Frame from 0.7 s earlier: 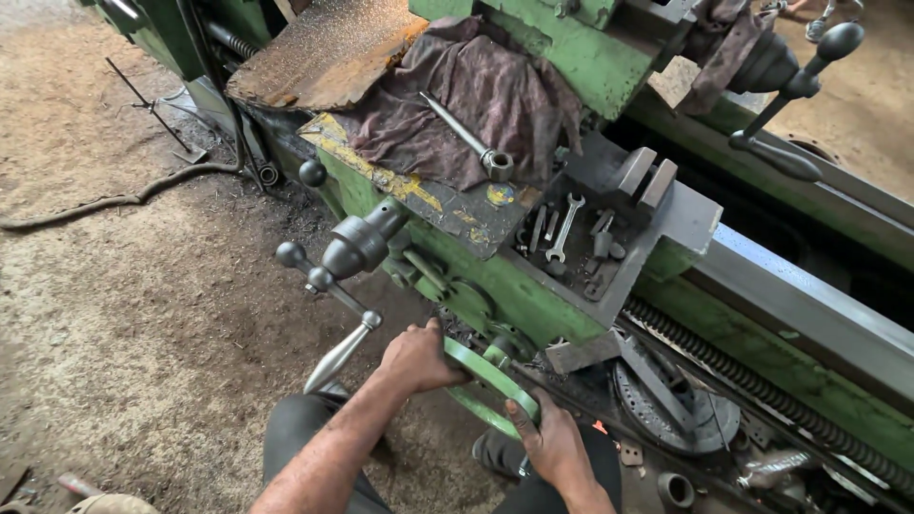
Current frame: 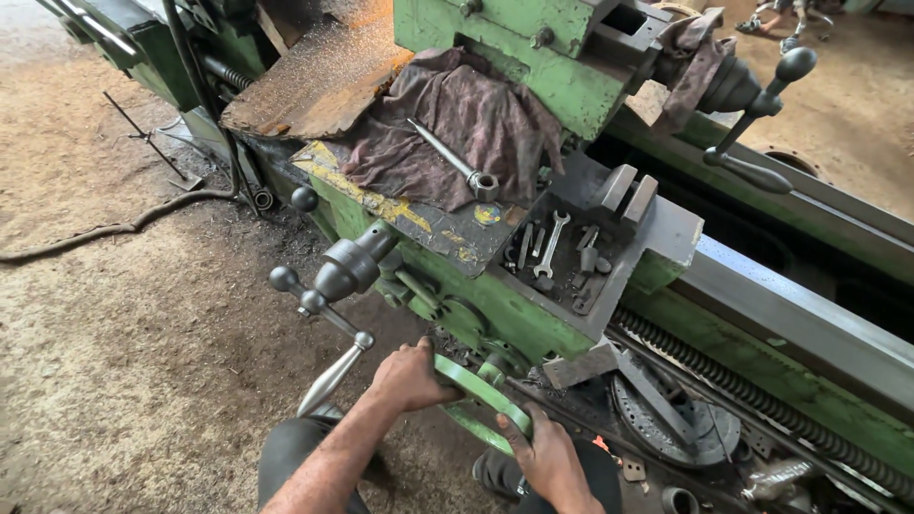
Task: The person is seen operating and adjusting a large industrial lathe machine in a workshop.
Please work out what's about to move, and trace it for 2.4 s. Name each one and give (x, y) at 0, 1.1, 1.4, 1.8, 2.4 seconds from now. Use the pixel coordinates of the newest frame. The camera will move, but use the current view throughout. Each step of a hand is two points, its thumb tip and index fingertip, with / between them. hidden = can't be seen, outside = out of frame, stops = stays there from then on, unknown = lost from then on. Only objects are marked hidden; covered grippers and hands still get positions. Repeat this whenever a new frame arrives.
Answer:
right hand: (500, 420)/(525, 411) (500, 411)/(527, 401) (503, 406)/(515, 377) (503, 402)/(515, 381) (499, 403)/(516, 387)

